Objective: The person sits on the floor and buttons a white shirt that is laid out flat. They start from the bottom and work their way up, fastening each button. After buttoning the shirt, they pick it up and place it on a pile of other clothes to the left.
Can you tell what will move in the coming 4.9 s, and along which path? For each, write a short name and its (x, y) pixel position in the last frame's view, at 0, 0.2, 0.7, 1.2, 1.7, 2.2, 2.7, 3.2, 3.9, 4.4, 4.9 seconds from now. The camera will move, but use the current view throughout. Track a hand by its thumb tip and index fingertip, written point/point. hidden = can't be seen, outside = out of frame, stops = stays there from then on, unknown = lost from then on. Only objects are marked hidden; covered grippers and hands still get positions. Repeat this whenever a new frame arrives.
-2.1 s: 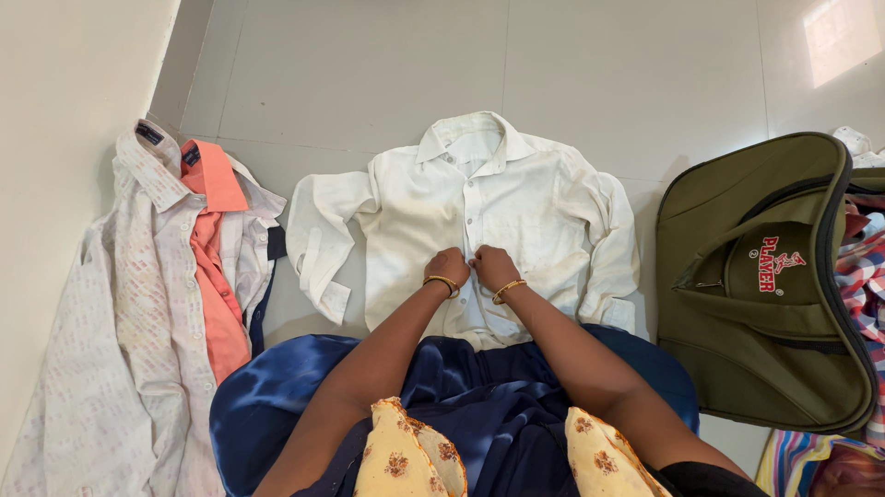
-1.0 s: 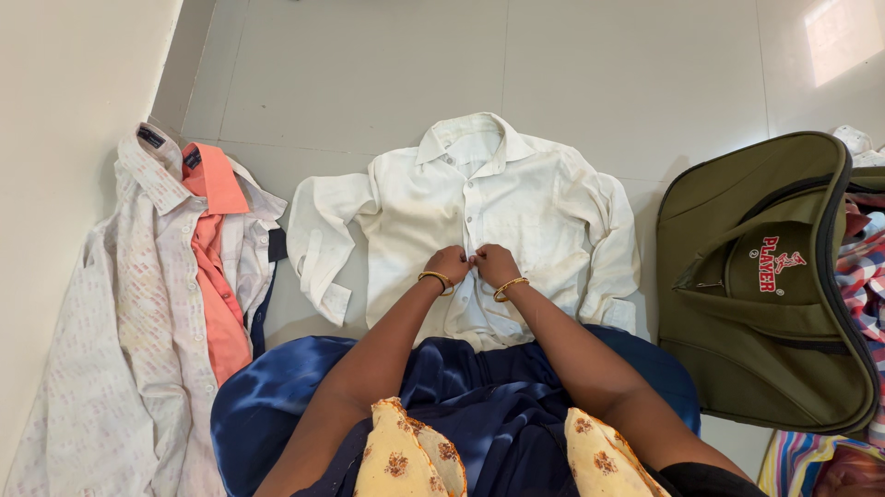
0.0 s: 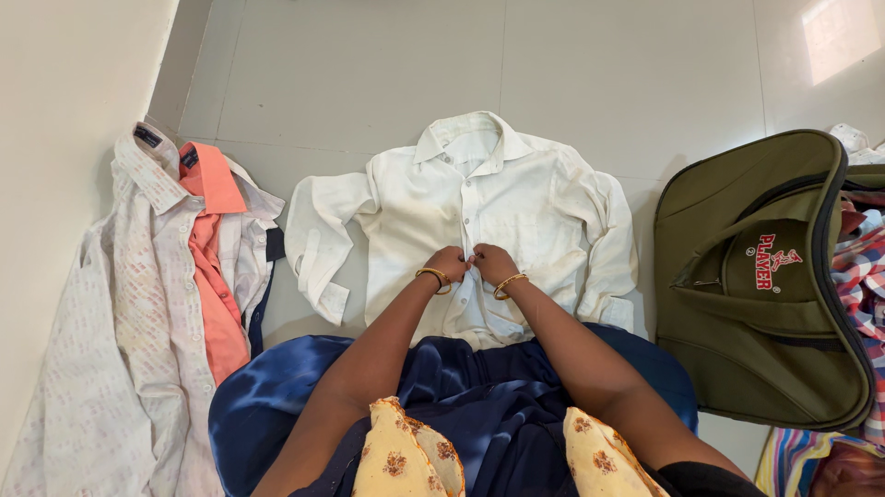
white long-sleeved button-up shirt: (472, 231) (471, 231) (472, 231) (475, 237) (475, 240) (473, 239) (479, 242) (472, 241) (473, 250) stops
left hand: (470, 265)/(462, 271) (467, 265)/(463, 270) (469, 261)/(462, 269) (441, 271)/(438, 271) (449, 243)/(447, 224) (431, 261)/(429, 217) (461, 252)/(457, 244) (460, 283)/(456, 278) (468, 261)/(467, 258) (460, 296)/(455, 234) (461, 294)/(456, 234)
right hand: (471, 258)/(477, 260) (471, 258)/(477, 261) (471, 257)/(478, 262) (518, 264)/(519, 260) (504, 245)/(503, 226) (513, 269)/(520, 228) (503, 242)/(512, 228) (482, 261)/(484, 252) (473, 262)/(479, 258) (473, 267)/(479, 263) (484, 263)/(491, 261)

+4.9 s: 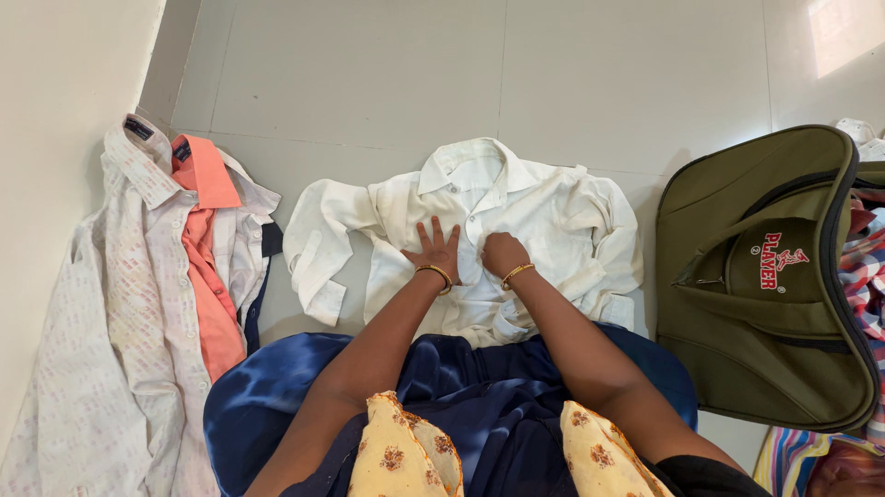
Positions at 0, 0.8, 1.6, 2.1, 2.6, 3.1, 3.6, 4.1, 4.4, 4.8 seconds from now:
left hand: (461, 285)/(456, 225) (461, 287)/(455, 225) (461, 286)/(454, 224) (472, 260)/(475, 255) (473, 262)/(467, 257) (467, 256)/(463, 258) (467, 248)/(463, 257) (467, 247)/(463, 255) (461, 256)/(457, 254) (453, 263)/(452, 262)
right hand: (483, 254)/(490, 253) (482, 256)/(488, 256) (480, 255)/(486, 254) (479, 251)/(486, 253) (473, 251)/(482, 253) (472, 251)/(486, 258) (467, 248)/(478, 248) (468, 245)/(479, 250) (472, 248)/(481, 247) (481, 250)/(490, 247)

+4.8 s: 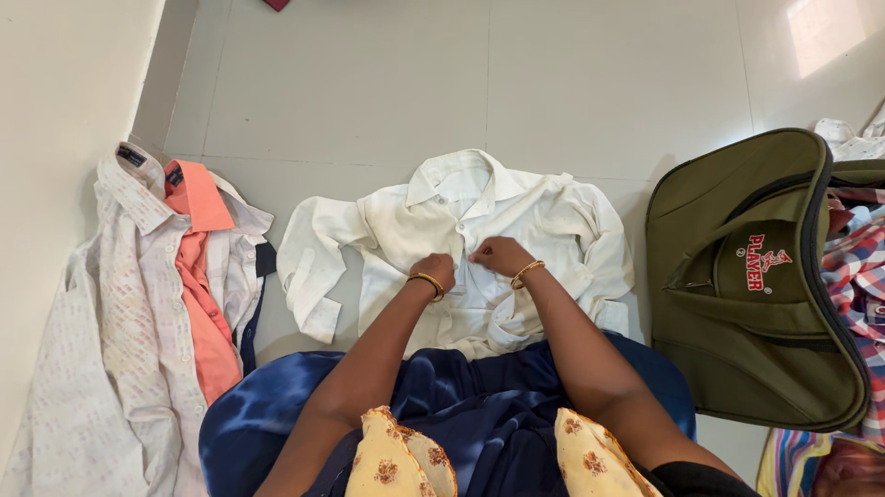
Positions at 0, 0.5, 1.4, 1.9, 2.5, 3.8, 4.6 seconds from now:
white long-sleeved button-up shirt: (463, 246) (467, 244) (471, 251) (471, 255) (466, 256) (469, 263) (468, 266)
left hand: (446, 275)/(445, 274) (412, 255)/(422, 221) (445, 309)/(441, 299) (449, 250)/(439, 232) (442, 242)/(433, 235) (457, 255)/(462, 246) (459, 254)/(461, 247)
right hand: (473, 260)/(482, 257) (515, 246)/(537, 236) (507, 281)/(506, 279) (489, 257)/(488, 235) (485, 249)/(485, 234) (468, 248)/(476, 253) (469, 255)/(474, 254)

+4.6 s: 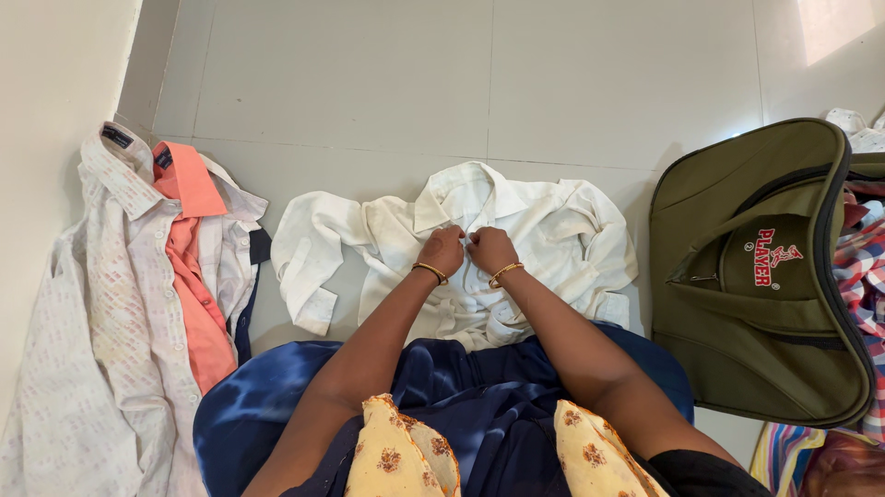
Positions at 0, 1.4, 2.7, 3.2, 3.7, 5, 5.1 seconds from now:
right hand: (469, 246)/(474, 245) (467, 235)/(474, 236) (472, 227)/(478, 239) (469, 232)/(476, 234) stops

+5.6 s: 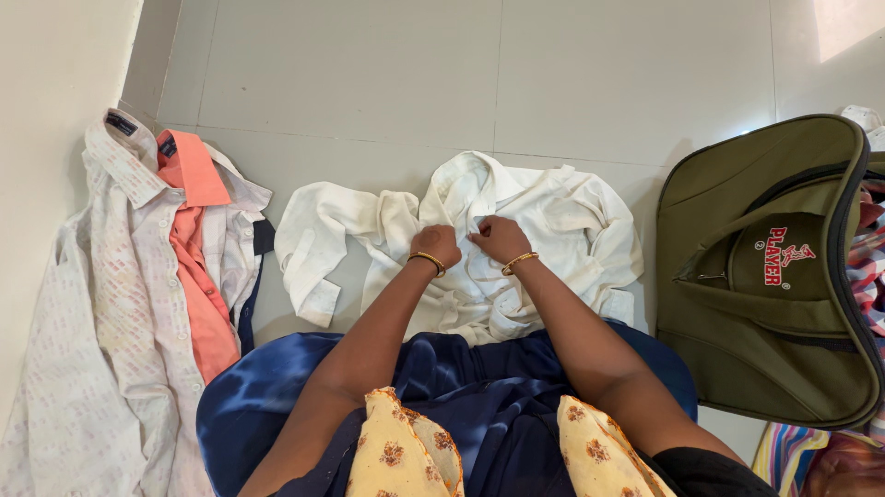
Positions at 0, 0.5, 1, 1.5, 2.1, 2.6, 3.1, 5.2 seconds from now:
white long-sleeved button-up shirt: (470, 253) (476, 252) (474, 254) (475, 266) (477, 268) (471, 267) (486, 284) outside
left hand: (450, 249)/(448, 246) (409, 223)/(407, 220) (457, 240)/(458, 228) (462, 299)/(454, 288) (463, 308)/(453, 295) (457, 230)/(457, 219) (496, 212)/(487, 197) (12, 151)/outside
right hand: (473, 238)/(484, 235) (552, 210)/(554, 203) (483, 239)/(476, 216) (487, 292)/(507, 282) (468, 235)/(470, 216) (462, 230)/(462, 223) (519, 178)/(504, 145) (517, 265)/(513, 261)

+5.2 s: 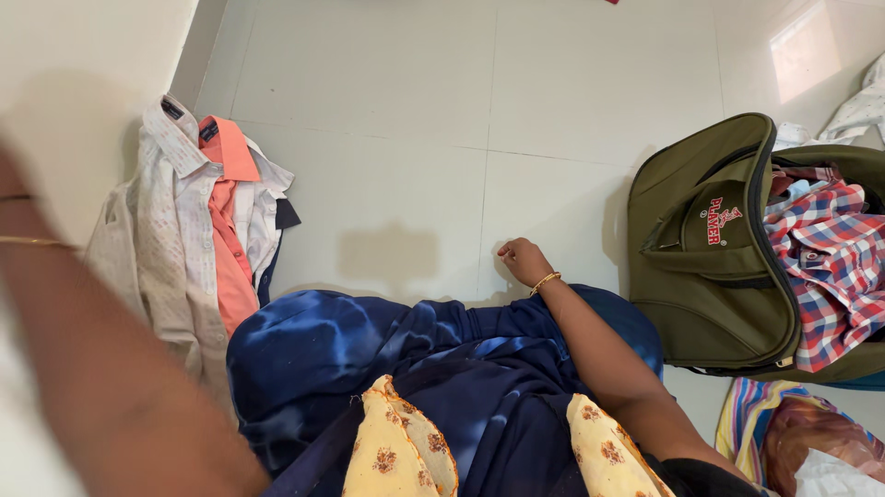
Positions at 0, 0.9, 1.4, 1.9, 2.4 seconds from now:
white long-sleeved button-up shirt: (17, 400) (143, 272) (146, 280) stops
left hand: (84, 134)/outside (174, 355)/(112, 351) (410, 223)/(397, 199) (449, 277)/(442, 246) (447, 277)/(443, 246)
right hand: (506, 258)/(503, 255) (501, 271)/(497, 265) (499, 280)/(497, 270) (792, 245)/(808, 232) (787, 273)/(836, 259)

